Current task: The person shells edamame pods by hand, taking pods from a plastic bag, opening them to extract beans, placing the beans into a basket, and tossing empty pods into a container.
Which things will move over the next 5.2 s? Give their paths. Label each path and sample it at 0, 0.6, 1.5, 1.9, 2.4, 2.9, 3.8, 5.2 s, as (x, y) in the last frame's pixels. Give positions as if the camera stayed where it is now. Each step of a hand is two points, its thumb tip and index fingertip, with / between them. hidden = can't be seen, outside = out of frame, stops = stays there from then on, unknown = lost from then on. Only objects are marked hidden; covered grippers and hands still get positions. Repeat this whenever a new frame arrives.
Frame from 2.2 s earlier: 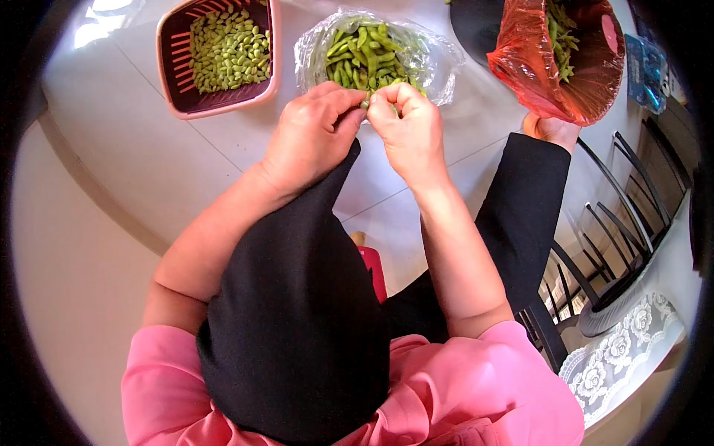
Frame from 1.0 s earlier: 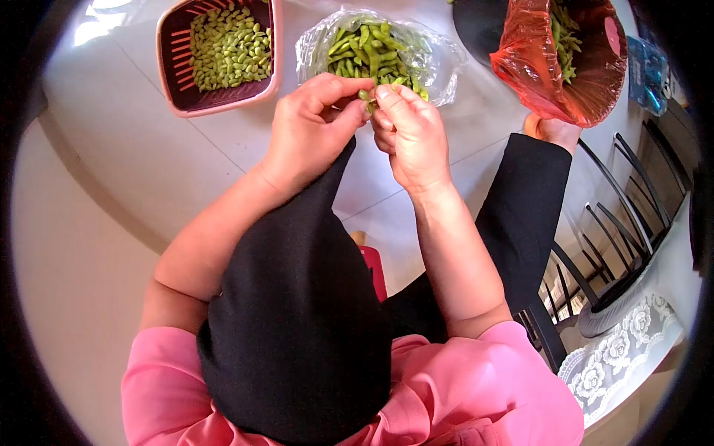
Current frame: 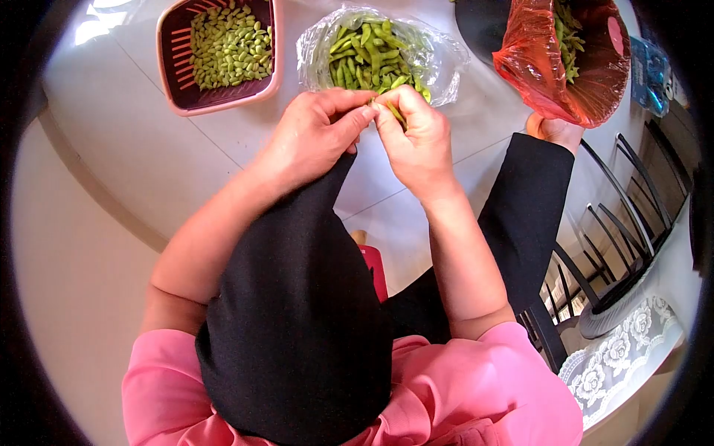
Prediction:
green edamame pod: (389, 109) (408, 90) (429, 110) hidden hidden hidden hidden hidden
green edamame pod: hidden hidden (383, 92) (391, 103) (388, 103) (390, 116) (391, 111) hidden
left hand: (371, 112)/(379, 106) (304, 65)/(307, 67) (363, 87)/(371, 85) (362, 90)/(369, 97) (363, 85)/(368, 93) (374, 102)/(366, 113) (365, 107)/(365, 101) (367, 72)/(386, 60)
right hand: (377, 107)/(379, 108) (411, 74)/(392, 73) (424, 107)/(431, 113) (380, 110)/(379, 111) (380, 99)/(382, 108) (378, 111)/(386, 119) (384, 102)/(376, 110) (494, 73)/(495, 58)

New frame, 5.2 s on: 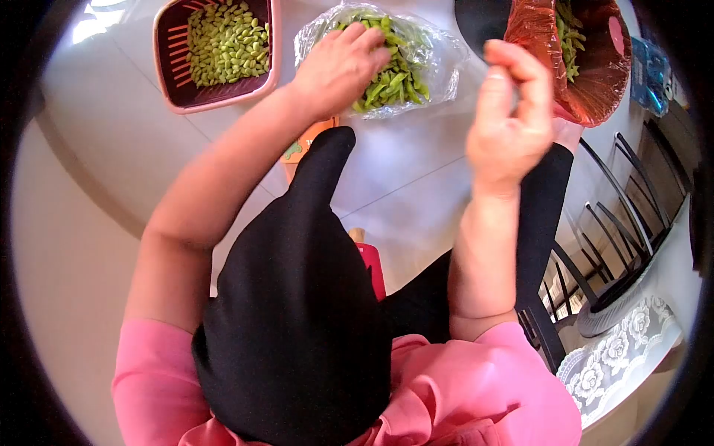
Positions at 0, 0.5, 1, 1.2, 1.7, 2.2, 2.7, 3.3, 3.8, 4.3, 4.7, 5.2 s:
green edamame pod: hidden (385, 103) (385, 93) (375, 89) (373, 95) (380, 91) (374, 102) (362, 98) (375, 100) (381, 107) (376, 112) (470, 83)
shelled edamame beans: hidden hidden hidden hidden hidden hidden hidden hidden hidden hidden (358, 135) (338, 128)
left hand: (366, 69)/(385, 56) (376, 91)/(391, 78) (369, 86)/(367, 63) (371, 100)/(373, 78) (369, 115)/(365, 94) (369, 110)/(370, 89) (364, 101)/(372, 97) (344, 75)/(354, 80) (352, 76)/(377, 77) (387, 109)/(387, 79) (378, 112)/(388, 93) (341, 87)/(363, 88)
right hand: (496, 70)/(497, 56) (398, 89)/(392, 89) (388, 91)/(381, 91) (382, 95)/(377, 89) (377, 110)/(375, 112) (380, 105)/(380, 107) (381, 101)/(376, 106) (372, 106)/(373, 97) (377, 103)/(384, 94) (382, 114)/(387, 107) (377, 117)/(381, 115) (476, 97)/(474, 66)

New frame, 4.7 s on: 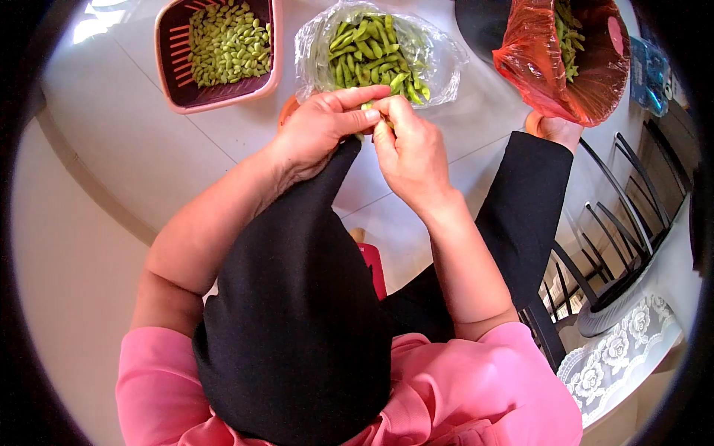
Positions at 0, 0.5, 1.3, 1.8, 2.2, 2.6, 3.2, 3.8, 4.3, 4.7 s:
green edamame pod: (377, 113) (469, 84) hidden hidden hidden hidden hidden hidden hidden hidden
green edamame pod: hidden hidden hidden hidden (393, 85) (397, 92) (394, 94) (386, 84) (376, 89) (394, 82)
shelled edamame beans: (359, 135) (339, 129) hidden hidden hidden hidden hidden hidden hidden hidden
left hand: (379, 112)/(389, 94) (342, 87)/(364, 88) (226, 30)/(242, 24) (365, 92)/(379, 69) (387, 103)/(390, 79) (391, 109)/(387, 95) (387, 87)/(398, 82) (374, 75)/(381, 78) (375, 65)/(404, 81) (379, 77)/(398, 83)
right hand: (378, 117)/(382, 115) (475, 98)/(474, 67) (388, 66)/(389, 58) (384, 87)/(394, 92) (399, 96)/(394, 96) (398, 104)/(399, 108) (414, 90)/(406, 98) (390, 101)/(383, 103) (369, 104)/(376, 107) (400, 89)/(406, 93)

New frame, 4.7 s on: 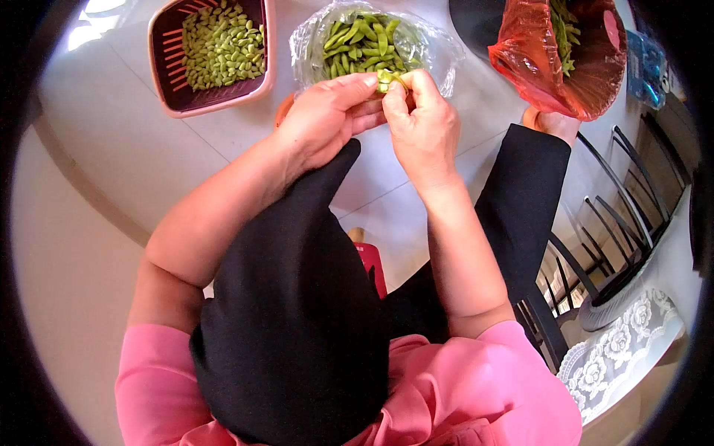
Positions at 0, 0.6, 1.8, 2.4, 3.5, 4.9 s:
green edamame pod: (388, 80) (384, 117) hidden hidden hidden hidden
green edamame pod: hidden hidden (327, 115) (359, 106) (388, 95) (375, 93)
left hand: (373, 76)/(393, 81) (384, 117)/(393, 128) (238, 48)/(244, 37) (344, 115)/(348, 105) (380, 89)/(387, 93) (364, 88)/(372, 82)
right hand: (395, 87)/(400, 91) (389, 126)/(397, 135) (343, 142)/(351, 140) (367, 111)/(369, 103) (401, 96)/(406, 99) (373, 105)/(375, 92)

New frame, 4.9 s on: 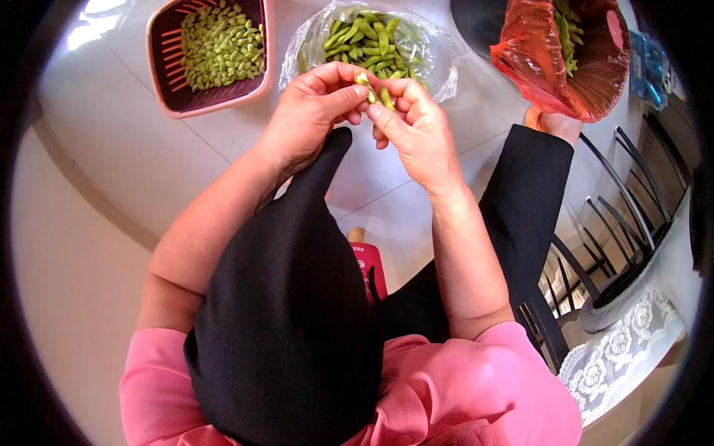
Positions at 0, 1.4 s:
left hand: (364, 88)/(372, 82) (198, 56)/(222, 32)
right hand: (373, 106)/(375, 92) (540, 68)/(553, 51)

